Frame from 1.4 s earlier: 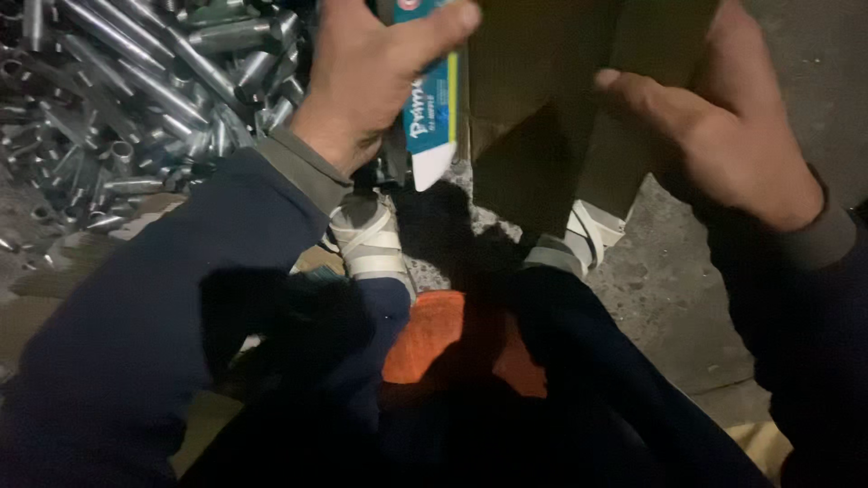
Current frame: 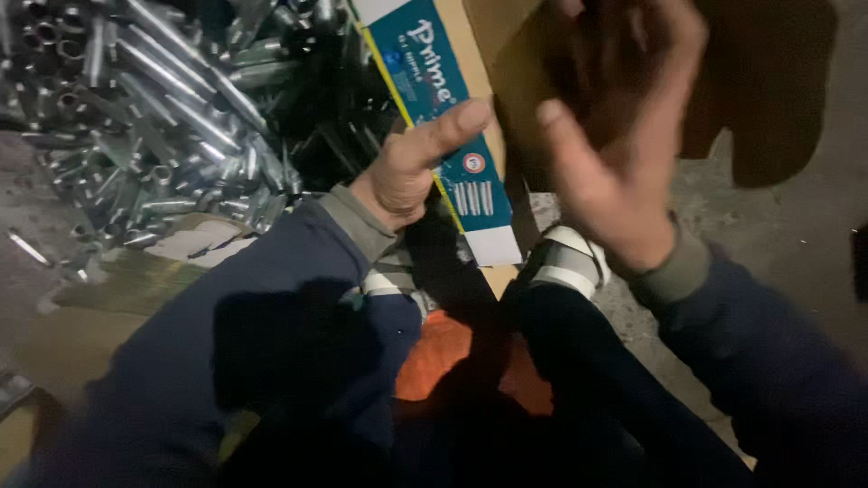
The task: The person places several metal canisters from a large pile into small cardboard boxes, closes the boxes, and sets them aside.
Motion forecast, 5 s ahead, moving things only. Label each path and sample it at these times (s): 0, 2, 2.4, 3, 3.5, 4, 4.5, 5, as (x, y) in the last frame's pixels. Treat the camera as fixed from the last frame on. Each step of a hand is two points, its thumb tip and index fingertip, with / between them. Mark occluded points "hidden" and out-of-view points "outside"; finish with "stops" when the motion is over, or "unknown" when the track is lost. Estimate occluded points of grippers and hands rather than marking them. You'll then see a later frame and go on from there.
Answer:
teal cardboard box with brown interior: (454, 129) (442, 86) (494, 174) (509, 164) (512, 143) (530, 129) (558, 131) (574, 131)
left hand: (475, 118)/(478, 103) (414, 220)/(445, 167) (539, 246)/(564, 178) (548, 241)/(615, 48) (527, 223)/outside (530, 167)/outside (544, 257)/outside (511, 129)/(517, 24)
right hand: (543, 106)/(632, 7) (584, 122)/(561, 109) (520, 158)/(529, 151) (540, 161)/(539, 147) (526, 155)/(540, 160) (534, 149)/(553, 158) (566, 132)/(566, 135) (610, 117)/(613, 97)

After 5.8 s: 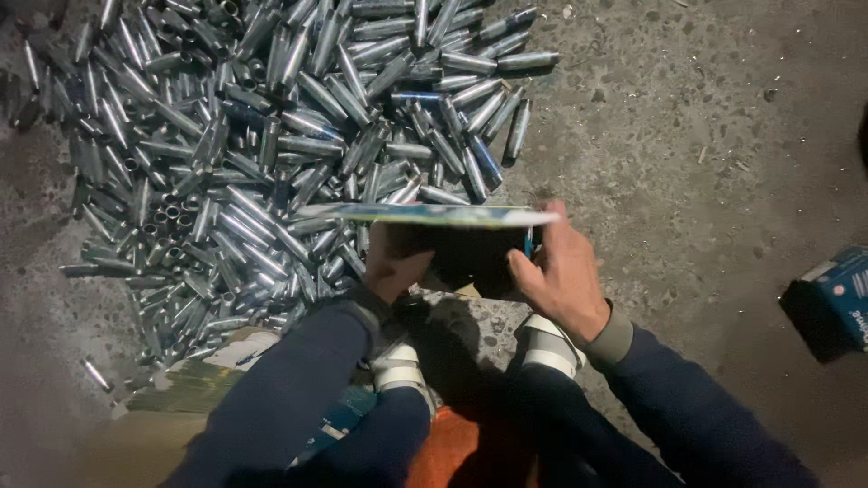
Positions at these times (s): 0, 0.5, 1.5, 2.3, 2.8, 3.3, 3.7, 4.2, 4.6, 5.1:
teal cardboard box with brown interior: (472, 251) (493, 244) (513, 263) (567, 221) (582, 214) stops
bunch of silver metal tubes: hidden hidden hidden (404, 207) (404, 207) (399, 201) (410, 203) (411, 207) (415, 202) (510, 213)
bunch of silver and blue metal tubes: hidden hidden hidden (487, 155) (487, 155) (487, 144) (492, 127) (495, 125) (505, 109) (579, 234)
left hand: (457, 251)/(416, 197) (452, 328)/(430, 176) (488, 321)/(475, 213) (417, 235)/(386, 166) (418, 233)/(386, 172) (414, 225)/(394, 184) (418, 225)/(401, 201) (419, 229)/(401, 203) (421, 225)/(404, 206) (526, 242)/(493, 218)
right hand: (512, 251)/(529, 216) (531, 220)/(539, 204) (537, 262)/(580, 169) (583, 218)/(588, 170) (493, 176)/(504, 139) (473, 161)/(481, 154) (473, 135)/(497, 121) (504, 115)/(520, 99) (495, 122)/(528, 85) (556, 229)/(568, 232)

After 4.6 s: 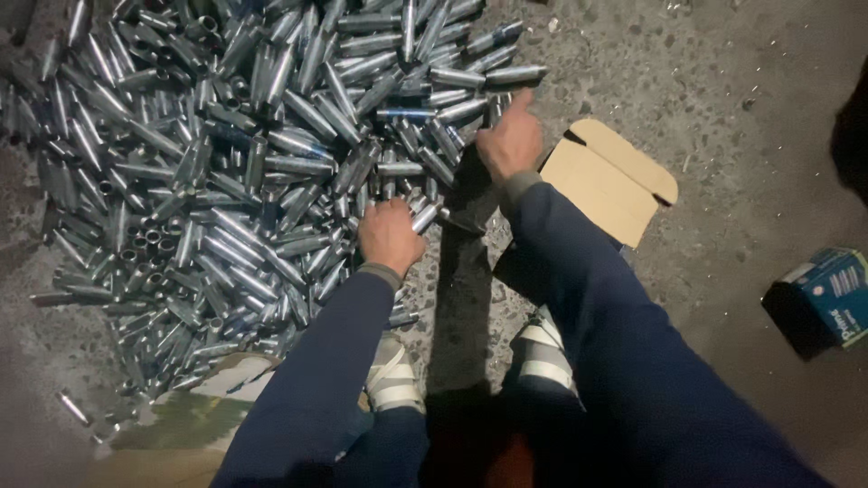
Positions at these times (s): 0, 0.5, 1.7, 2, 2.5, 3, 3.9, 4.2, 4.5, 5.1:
bunch of silver metal tubes: (412, 214) (512, 224) (518, 224) (517, 223) (514, 221) (513, 221) (514, 220) (513, 220) (511, 221) (524, 231)
bunch of silver and blue metal tubes: (502, 119) (582, 243) (567, 239) (565, 235) (568, 230) (573, 230) (569, 232) (573, 230) (573, 230) (585, 231)
left hand: (418, 237)/(401, 218) (528, 254)/(492, 229) (525, 250)/(502, 239) (523, 248)/(499, 238) (525, 246)/(499, 235) (526, 246)/(493, 236) (530, 246)/(491, 238) (527, 247)/(492, 238) (523, 247)/(491, 239) (541, 256)/(519, 236)
right hand: (492, 132)/(524, 95) (557, 239)/(568, 241) (553, 241)/(567, 234) (546, 237)/(556, 229) (551, 235)/(564, 225) (567, 231)/(582, 232) (581, 233)/(593, 230) (591, 224)/(609, 224) (583, 240)/(612, 230) (537, 243)/(546, 235)

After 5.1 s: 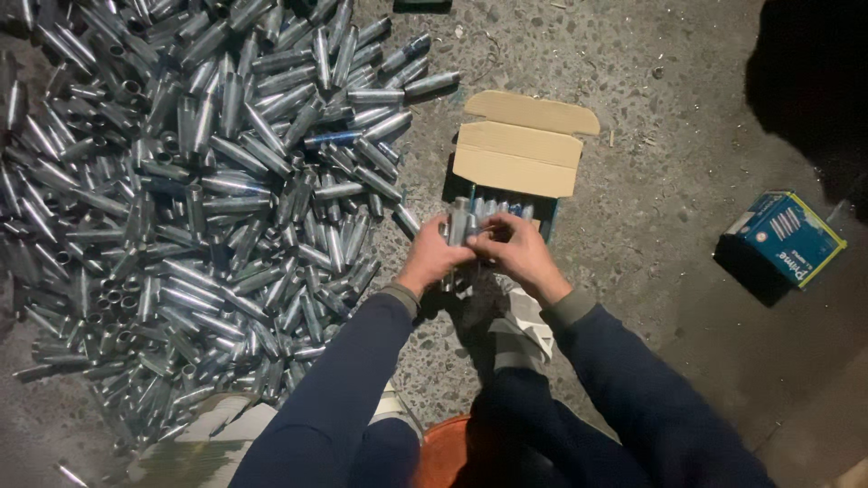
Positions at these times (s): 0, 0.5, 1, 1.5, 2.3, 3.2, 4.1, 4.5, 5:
left hand: (481, 251)/(460, 235) (475, 244)/(449, 230) (474, 245)/(451, 232) (473, 248)/(449, 241) (474, 245)/(447, 239) (472, 246)/(444, 236) (487, 252)/(470, 244) (471, 232)/(455, 226) (481, 248)/(468, 231)
right hand: (469, 240)/(480, 230) (534, 217)/(555, 208) (529, 212)/(557, 198) (530, 197)/(550, 196) (547, 222)/(536, 211) (534, 224)/(561, 208) (480, 219)/(487, 205) (490, 208)/(499, 205) (501, 216)/(519, 211)

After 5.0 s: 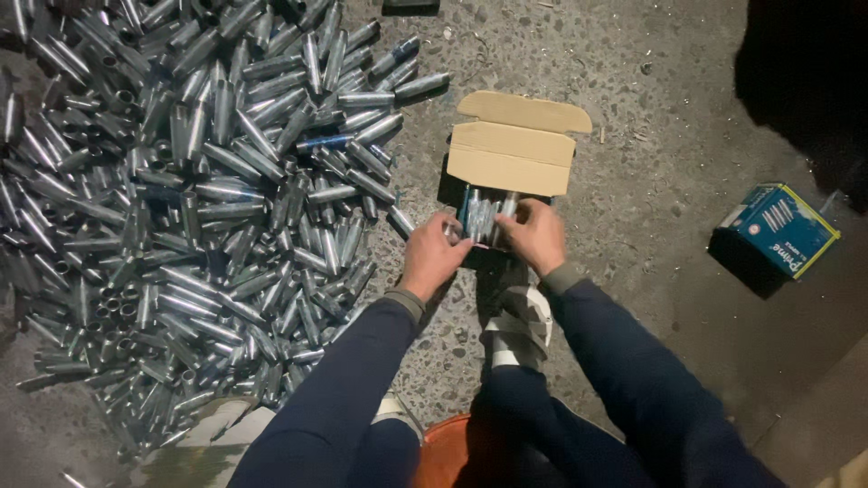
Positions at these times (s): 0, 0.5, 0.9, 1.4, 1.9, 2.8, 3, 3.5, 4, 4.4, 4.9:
bunch of silver metal tubes: (452, 232) (449, 232) (458, 221) (441, 222) (453, 222) (485, 223) stops
silver metal tube: (401, 221) (401, 221) (401, 221) (401, 221) (401, 221) (401, 221) (405, 225) (402, 236) (473, 246) (522, 217) (524, 216)
left hand: (475, 246)/(461, 230) (467, 246)/(458, 218) (472, 215)/(472, 200) (460, 220)/(454, 212) (466, 232)/(468, 215) (485, 224)/(475, 206) (423, 229)/(425, 205) (408, 233)/(409, 230) (469, 265)/(456, 238) (368, 320)/(366, 326) (395, 331)/(386, 335)
right hand: (494, 214)/(512, 209) (479, 216)/(495, 213) (451, 261)/(461, 229) (494, 232)/(513, 221) (496, 223)/(510, 220) (494, 232)/(509, 223) (515, 226)/(533, 220) (509, 218)/(525, 209) (477, 251)/(490, 232) (520, 222)/(534, 215) (512, 239)/(520, 230)

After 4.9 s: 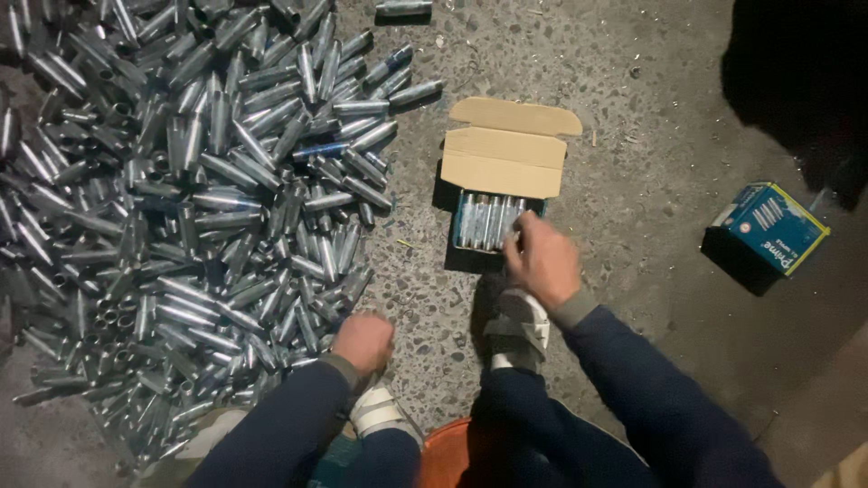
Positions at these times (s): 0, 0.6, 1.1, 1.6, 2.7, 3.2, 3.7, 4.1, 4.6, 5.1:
silver metal tube: (380, 347) (532, 213) (542, 229) (534, 231) (534, 230) hidden hidden hidden hidden hidden
left hand: (393, 336)/(384, 341) (538, 217)/(530, 216) (478, 203)/(453, 195) (505, 230)/(453, 195) (485, 198)/(449, 173) (424, 193)/(422, 202) (483, 235)/(441, 241) (489, 224)/(440, 219) (510, 271)/(469, 227) (461, 203)/(444, 201)
right hand: (507, 243)/(514, 234) (522, 226)/(529, 208) (527, 229)/(549, 215) (525, 231)/(547, 226) (571, 174)/(553, 187) (481, 236)/(449, 194) (487, 184)/(550, 160) (501, 219)/(540, 214) (527, 271)/(546, 215) (525, 198)/(529, 202)

